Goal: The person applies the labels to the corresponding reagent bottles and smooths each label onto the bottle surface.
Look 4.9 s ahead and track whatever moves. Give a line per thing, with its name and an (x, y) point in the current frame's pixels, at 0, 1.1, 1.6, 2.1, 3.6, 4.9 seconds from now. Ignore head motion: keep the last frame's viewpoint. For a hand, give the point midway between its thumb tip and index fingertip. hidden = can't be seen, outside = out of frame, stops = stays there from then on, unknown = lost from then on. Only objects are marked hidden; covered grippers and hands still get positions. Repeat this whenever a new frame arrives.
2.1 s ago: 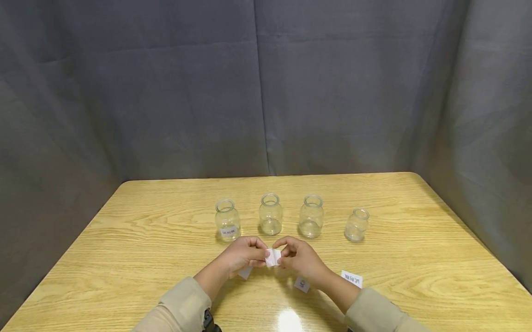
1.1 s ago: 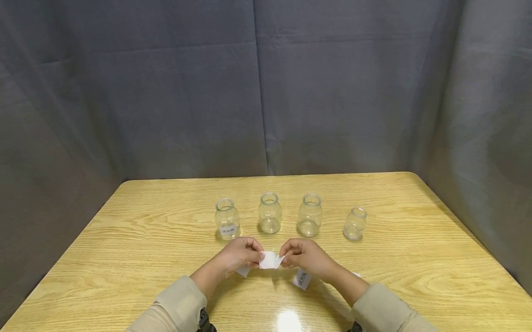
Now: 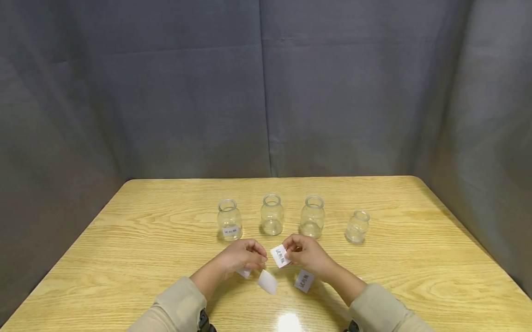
white printed label: (280, 256) (277, 243) (274, 236) (275, 230) stops
left hand: (267, 252) (272, 237) (269, 231) (269, 226) (268, 222) (267, 219)
right hand: (283, 248) (283, 237) (282, 229) (282, 223) (281, 217) (280, 217)

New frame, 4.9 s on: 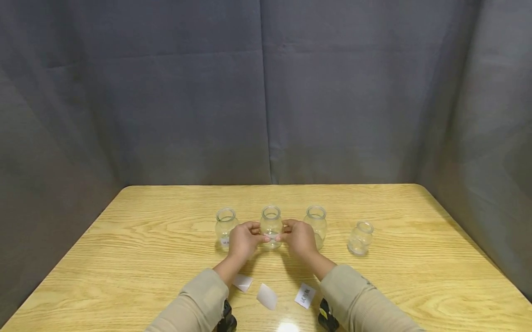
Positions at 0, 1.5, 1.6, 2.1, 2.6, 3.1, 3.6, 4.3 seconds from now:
white printed label: (305, 296) (305, 296) (305, 296) (305, 296) (305, 296) (305, 296) (305, 298) (305, 284)
left hand: (267, 228) (266, 243) (269, 245) (282, 260) (292, 277) (294, 282) (296, 281) (298, 276)
right hand: (280, 226) (292, 243) (295, 244) (301, 258) (305, 271) (302, 280) (306, 283) (309, 272)

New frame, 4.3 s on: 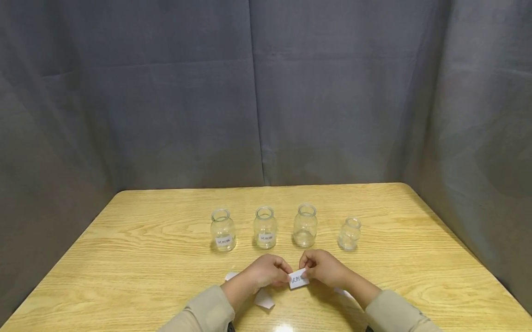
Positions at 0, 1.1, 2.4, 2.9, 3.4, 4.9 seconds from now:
white printed label: (298, 279) (303, 262) (303, 268) (303, 270) (302, 270) (305, 262)
left hand: (291, 271) (293, 254) (293, 258) (293, 262) (293, 264) (295, 257)
right hand: (301, 267) (303, 252) (303, 258) (303, 259) (301, 259) (303, 254)

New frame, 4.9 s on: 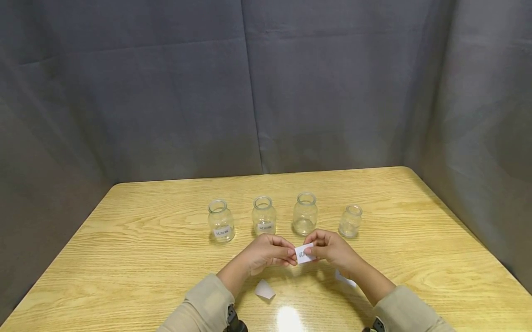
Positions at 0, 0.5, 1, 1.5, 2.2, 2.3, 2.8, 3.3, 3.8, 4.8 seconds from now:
white printed label: (305, 253) (304, 253) (303, 253) (303, 252) (303, 253) (303, 254) (302, 255) (299, 250) (293, 250) (290, 250)
right hand: (303, 245) (302, 244) (301, 245) (300, 244) (297, 243) (296, 244) (295, 246) (294, 241) (303, 237) (291, 247)

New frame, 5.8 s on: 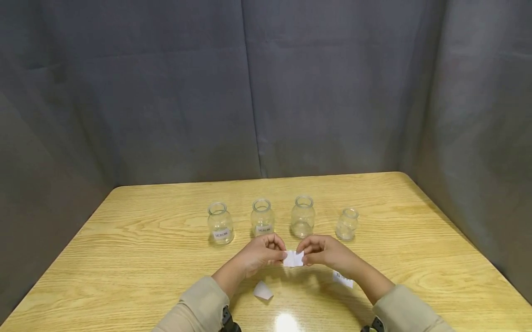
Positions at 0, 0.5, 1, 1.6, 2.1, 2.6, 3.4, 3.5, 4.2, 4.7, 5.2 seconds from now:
white printed label: (298, 258) (300, 262) (305, 256) (310, 256) (307, 258) (307, 259) (307, 245) (306, 243) (307, 236) (306, 232) (306, 230)
blank white backing paper: (288, 258) (288, 263) (290, 261) (289, 271) (294, 285) stops
left hand: (285, 248) (286, 252) (285, 252) (287, 259) (291, 255) (297, 248) (298, 237) (298, 236) (299, 230) stops
right hand: (299, 250) (302, 251) (307, 246) (310, 246) (305, 244) (302, 245) (311, 238) (311, 237) (312, 231) (312, 226) (310, 223)

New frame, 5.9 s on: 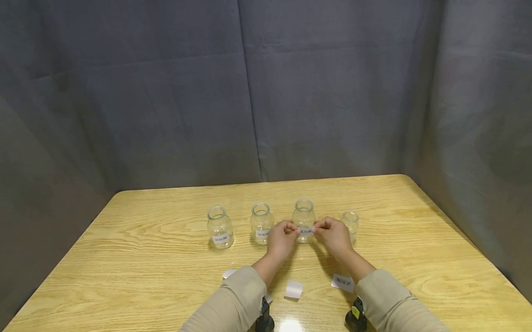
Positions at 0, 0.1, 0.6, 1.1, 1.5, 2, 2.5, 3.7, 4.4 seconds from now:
left hand: (298, 227) (298, 228) (298, 225) (298, 223) (297, 224) (295, 226) (295, 238) (324, 268) (330, 269)
right hand: (312, 226) (312, 226) (310, 220) (311, 223) (311, 224) (313, 225) (320, 233) (348, 264) (350, 268)

